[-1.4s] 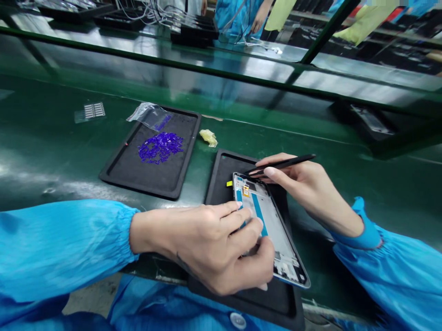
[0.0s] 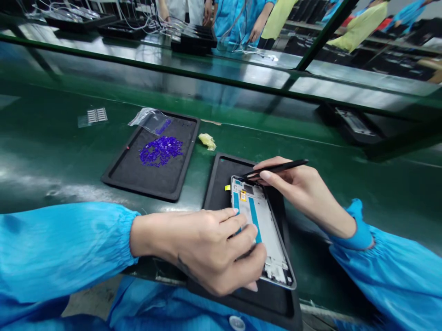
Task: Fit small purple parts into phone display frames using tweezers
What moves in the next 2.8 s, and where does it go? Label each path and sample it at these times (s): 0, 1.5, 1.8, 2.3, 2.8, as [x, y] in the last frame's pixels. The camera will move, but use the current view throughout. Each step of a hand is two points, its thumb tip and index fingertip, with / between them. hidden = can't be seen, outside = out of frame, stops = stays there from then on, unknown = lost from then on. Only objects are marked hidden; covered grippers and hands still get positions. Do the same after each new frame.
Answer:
black tweezers: [275, 169] [319, 230] [284, 228] hidden hidden
phone display frame with blue strips: [264, 230] [282, 119] [258, 97] [256, 101] [256, 101]
black foam tray: [247, 234] [270, 122] [252, 100] [255, 105] [255, 105]
black tray with phone frame: [352, 124] [352, 124] [352, 124] [360, 121] [343, 122]
left hand: [252, 288]/[255, 244] [238, 139]/[234, 133] [222, 120]/[224, 111] [339, 145]/[350, 136] [329, 142]/[337, 132]
right hand: [259, 172]/[253, 173] [306, 219]/[298, 212] [287, 233]/[268, 223] unknown

